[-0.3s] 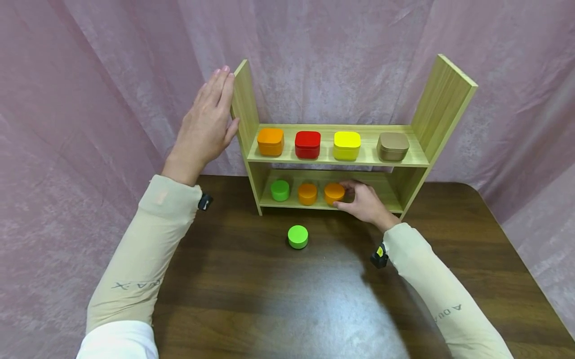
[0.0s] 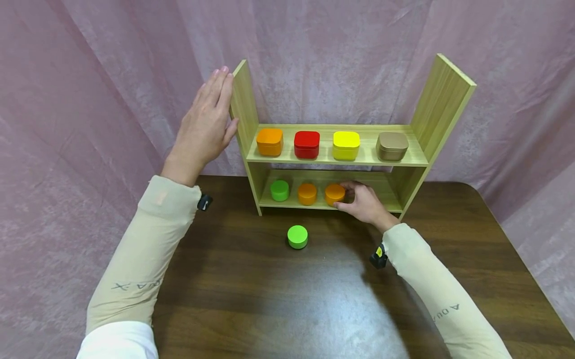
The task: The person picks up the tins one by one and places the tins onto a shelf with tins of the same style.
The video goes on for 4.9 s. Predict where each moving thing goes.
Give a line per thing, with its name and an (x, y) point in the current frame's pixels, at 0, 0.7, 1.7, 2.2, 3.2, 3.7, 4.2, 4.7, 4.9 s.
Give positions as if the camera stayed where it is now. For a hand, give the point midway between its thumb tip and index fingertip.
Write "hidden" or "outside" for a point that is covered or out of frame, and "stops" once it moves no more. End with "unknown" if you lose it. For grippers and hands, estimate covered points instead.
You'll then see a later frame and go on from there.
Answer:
round green tin: (297, 236) (297, 236) (297, 236) (297, 236) (304, 238) (332, 235) (362, 224) (372, 204) (371, 197)
right hand: (334, 195) (340, 197) (325, 227) (305, 232) (303, 239) (330, 236) (359, 225) (370, 205) (370, 199)

